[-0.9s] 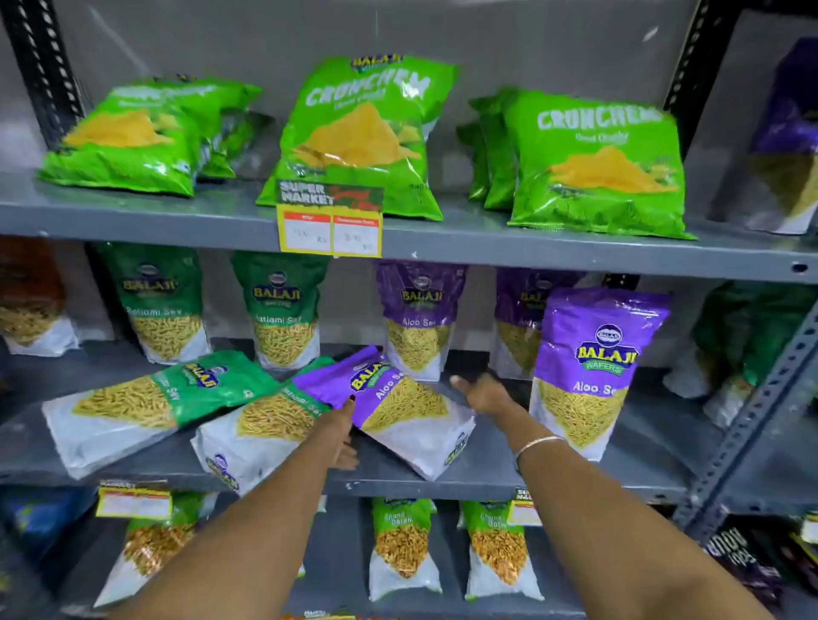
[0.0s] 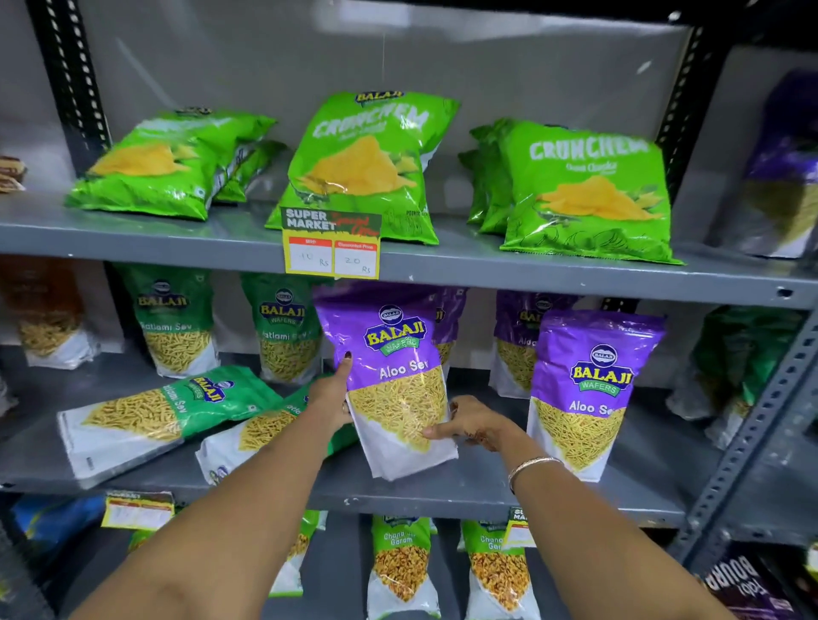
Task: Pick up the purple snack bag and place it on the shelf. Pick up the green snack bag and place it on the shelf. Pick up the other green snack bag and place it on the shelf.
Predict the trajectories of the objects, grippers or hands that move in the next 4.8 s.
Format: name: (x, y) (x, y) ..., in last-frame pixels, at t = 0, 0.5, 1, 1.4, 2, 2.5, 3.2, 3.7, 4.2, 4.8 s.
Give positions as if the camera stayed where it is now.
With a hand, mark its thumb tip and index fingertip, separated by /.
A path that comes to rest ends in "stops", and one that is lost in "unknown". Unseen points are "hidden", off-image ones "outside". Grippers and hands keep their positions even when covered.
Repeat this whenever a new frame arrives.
purple Aloo Sev snack bag: (394, 381) (443, 386) (446, 390) stops
green Ratlami Sev snack bag: (262, 432) (262, 432) (262, 432) (262, 432) (244, 432) (250, 370) (284, 383) (290, 380) stops
green Ratlami Sev snack bag: (162, 415) (162, 415) (162, 415) (162, 415) (162, 415) (162, 415) (162, 415) (162, 415) (162, 415) (131, 407)
left hand: (355, 353)/(357, 370) (407, 369)/(415, 383) (402, 380)/(400, 389) (271, 398)/(262, 410) (239, 441)/(236, 450) (229, 441)/(240, 407) (262, 450)/(254, 412) (253, 450)/(245, 410) (110, 396)/(111, 386) (66, 442)/(96, 428)
right hand: (430, 437)/(438, 427) (447, 458)/(473, 436) (447, 461)/(478, 436) (427, 468)/(444, 473) (249, 457)/(279, 473) (259, 435)/(275, 410) (291, 446)/(328, 409) (288, 448)/(332, 423) (180, 451)/(180, 469) (88, 442)/(77, 444)

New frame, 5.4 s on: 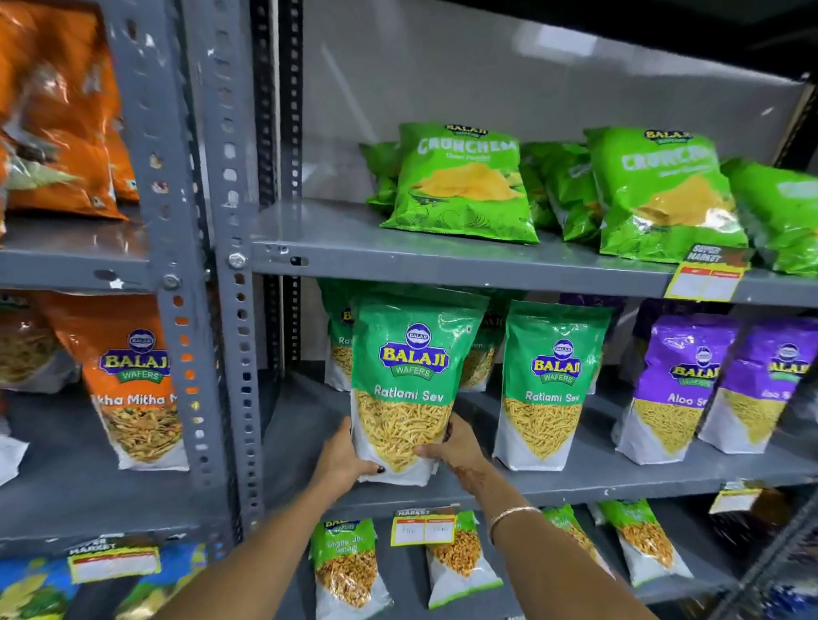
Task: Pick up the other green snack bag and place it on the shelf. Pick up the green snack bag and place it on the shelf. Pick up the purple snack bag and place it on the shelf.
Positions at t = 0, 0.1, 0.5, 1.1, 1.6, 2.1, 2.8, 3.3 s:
green Ratlami Sev snack bag: (548, 387) (548, 387) (548, 387) (548, 387) (548, 387) (535, 384) (529, 397) (517, 382)
green Ratlami Sev snack bag: (406, 386) (395, 388) (388, 395) (369, 394) stops
left hand: (382, 471)/(359, 431) (378, 469)/(351, 433) (373, 473)/(345, 442) (353, 472)/(327, 437) (390, 477)/(361, 492) (519, 447)/(489, 435) (504, 457)/(476, 439) (574, 453)/(560, 466)
right hand: (406, 453)/(424, 421) (400, 453)/(418, 418) (396, 464)/(415, 430) (378, 463)/(398, 430) (511, 448)/(557, 442) (539, 450)/(543, 439) (536, 459)/(542, 439) (655, 445)/(688, 438)

